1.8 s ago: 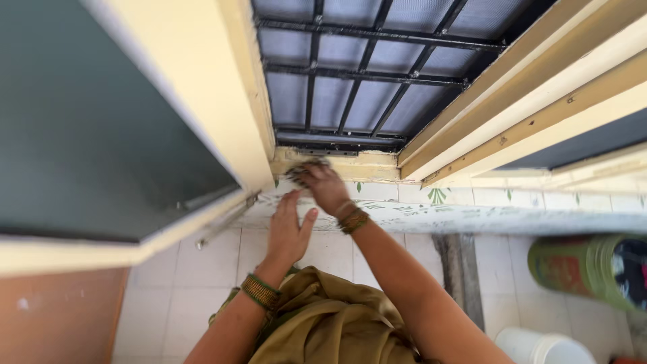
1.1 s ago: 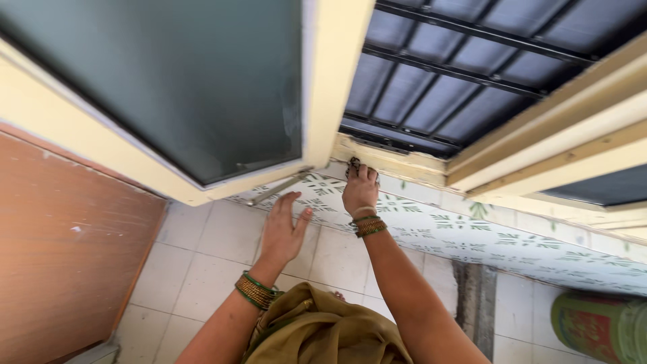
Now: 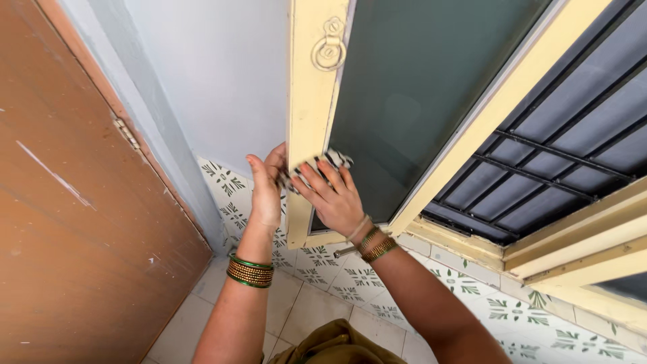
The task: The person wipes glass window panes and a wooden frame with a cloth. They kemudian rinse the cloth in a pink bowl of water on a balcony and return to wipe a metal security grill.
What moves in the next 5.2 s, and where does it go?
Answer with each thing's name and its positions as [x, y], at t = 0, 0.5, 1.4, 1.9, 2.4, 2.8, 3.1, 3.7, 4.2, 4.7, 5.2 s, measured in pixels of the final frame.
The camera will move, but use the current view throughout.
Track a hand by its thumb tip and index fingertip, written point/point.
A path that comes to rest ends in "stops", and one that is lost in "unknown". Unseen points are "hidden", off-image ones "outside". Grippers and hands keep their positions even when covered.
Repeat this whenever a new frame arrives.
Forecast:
black and white striped cloth: [321, 167] [364, 116] [399, 189] [526, 112] [439, 188] [452, 204] [539, 92] [447, 182] [481, 178] [414, 221] [392, 235]
cream wooden window shutter with glass pane: [409, 96] [413, 94] [413, 94] [413, 94] [398, 122] [400, 120] [382, 124] [399, 128] [449, 144] stops
left hand: [248, 158]/[294, 143] [318, 171]/[274, 138] [402, 215]/[385, 177] [443, 233]/[439, 205] [449, 220]/[448, 203] [465, 205]/[474, 182] [442, 187]/[459, 160] [441, 199]/[453, 165] [475, 206]/[466, 169] [394, 242]/[392, 234] [358, 248]/[356, 243]
right hand: [311, 188]/[292, 175] [348, 149]/[340, 119] [397, 201]/[400, 177] [513, 118]/[563, 95] [431, 193]/[464, 176] [450, 209]/[463, 189] [520, 104]/[532, 79] [437, 200]/[439, 189] [474, 196]/[484, 176] [408, 230]/[412, 215] [385, 248]/[398, 227]

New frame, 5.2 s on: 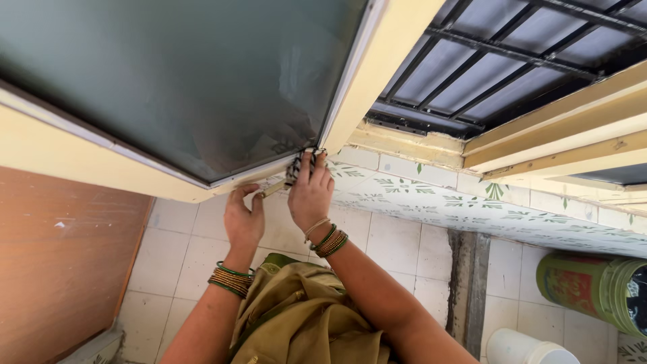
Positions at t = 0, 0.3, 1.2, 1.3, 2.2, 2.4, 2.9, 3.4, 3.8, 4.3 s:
black and white striped cloth: [302, 165] [271, 172] [153, 206] [43, 196] [156, 209] [195, 185] [279, 179] [297, 173] [257, 185] [316, 175]
cream wooden window shutter with glass pane: [202, 76] [202, 76] [228, 43] [214, 34] [216, 79] [216, 79] [216, 79] [216, 79] [136, 107] hidden
left hand: [257, 195]/[256, 188] [250, 190]/[251, 181] [89, 192]/[114, 184] [43, 182]/[84, 166] [110, 228]/[130, 220] [176, 219]/[186, 217] [260, 209]/[250, 193] [258, 180]/[252, 168] [240, 199]/[230, 191] [234, 212]/[227, 203]
right hand: [298, 183]/[308, 154] [287, 187]/[275, 160] [168, 213]/[136, 189] [103, 196]/[49, 168] [164, 221]/[136, 219] [201, 208]/[182, 201] [295, 184]/[282, 172] [299, 180]/[311, 173] [259, 197]/[245, 185] [315, 189]/[327, 175]

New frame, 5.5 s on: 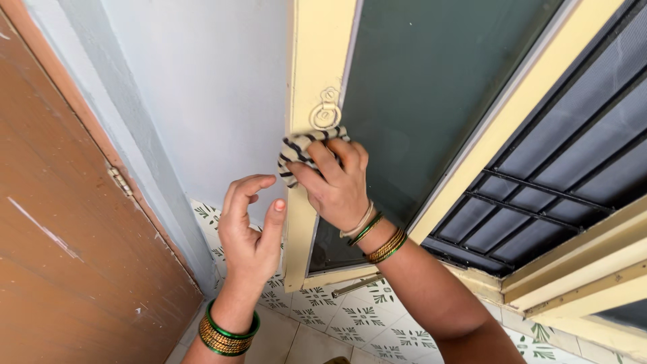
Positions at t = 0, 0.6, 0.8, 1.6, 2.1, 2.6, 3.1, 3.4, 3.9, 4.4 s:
black and white striped cloth: [308, 152] [313, 154] [321, 190] hidden hidden hidden outside outside [405, 162] [508, 25]
left hand: [282, 197]/[271, 181] [274, 177]/[258, 156] [262, 175]/[248, 154] unknown
right hand: [306, 177]/[296, 169] [293, 183]/[288, 156] [300, 220]/[296, 203] unknown

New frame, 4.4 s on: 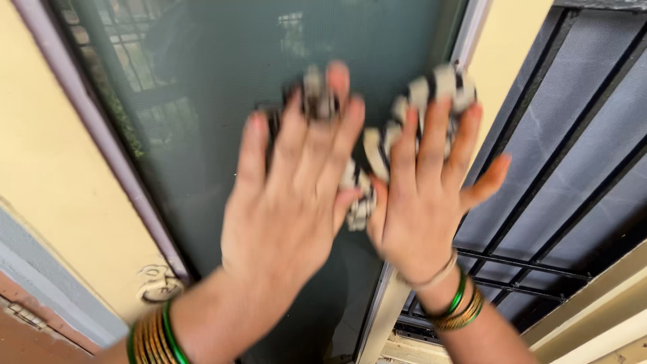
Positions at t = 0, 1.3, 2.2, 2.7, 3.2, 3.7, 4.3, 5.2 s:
black and white striped cloth: [374, 126] [423, 222] [165, 139] [220, 285] [244, 341] [293, 202] [326, 336] [209, 262]
left hand: [354, 187]/[351, 106] [372, 281]/[392, 234] [175, 235]/[152, 157] [206, 342]/[205, 299] outside [299, 276]/[300, 236] outside outside/[189, 304]
right hand: [376, 176]/[410, 118] [388, 264]/[438, 203] [126, 302]/[144, 119] [207, 360]/[199, 280] [255, 358]/[237, 348] [310, 206]/[334, 175] [314, 357]/[330, 342] [201, 288]/[214, 260]

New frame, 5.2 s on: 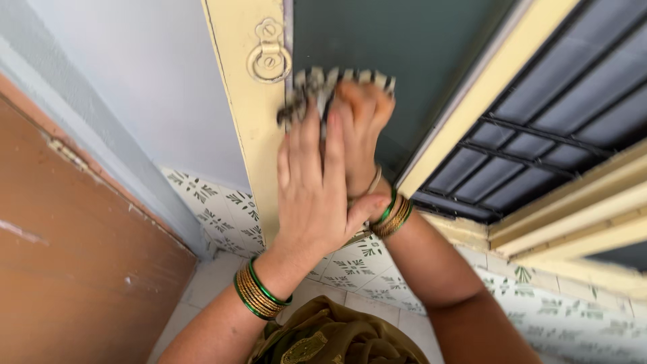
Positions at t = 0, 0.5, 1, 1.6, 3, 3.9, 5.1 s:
black and white striped cloth: [334, 93] [279, 221] [318, 235] [366, 132] [289, 269] [492, 314] [629, 166]
cream wooden window shutter with glass pane: [374, 91] [374, 91] [374, 91] [374, 91] [341, 174] [527, 198] [539, 125]
left hand: [389, 201]/[327, 119] [317, 256]/[268, 240] [329, 268]/[292, 252] [397, 182]/[355, 138] [255, 243]/[237, 222] [552, 298]/[525, 262] [552, 237]/[556, 217]
right hand: [312, 123]/[328, 98] [267, 244]/[271, 233] [305, 258]/[301, 253] [346, 146]/[355, 133] [294, 279]/[297, 260] [505, 287]/[505, 276] [611, 178]/[631, 156]

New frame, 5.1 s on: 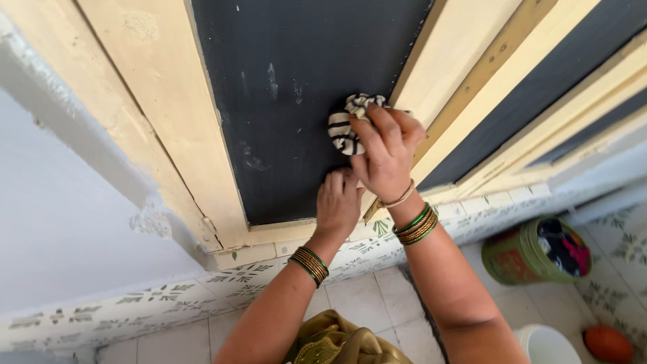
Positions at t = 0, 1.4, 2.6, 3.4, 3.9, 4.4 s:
black and white striped cloth: [359, 123] [374, 241] [362, 222] [365, 217] [398, 224] [369, 75]
cream wooden window shutter with glass pane: [293, 96] [296, 139] [340, 188] [353, 174] [316, 106] [319, 78]
left hand: [363, 189]/[356, 171] [378, 209]/[333, 193] [393, 231]/[388, 229] [393, 224]/[387, 217] [379, 189]/[350, 172] [369, 200]/[348, 177]
right hand: [354, 139]/[353, 115] [373, 228]/[367, 210] [353, 211]/[343, 196] [365, 210]/[358, 199] [400, 211]/[397, 211] [342, 124]/[351, 88]

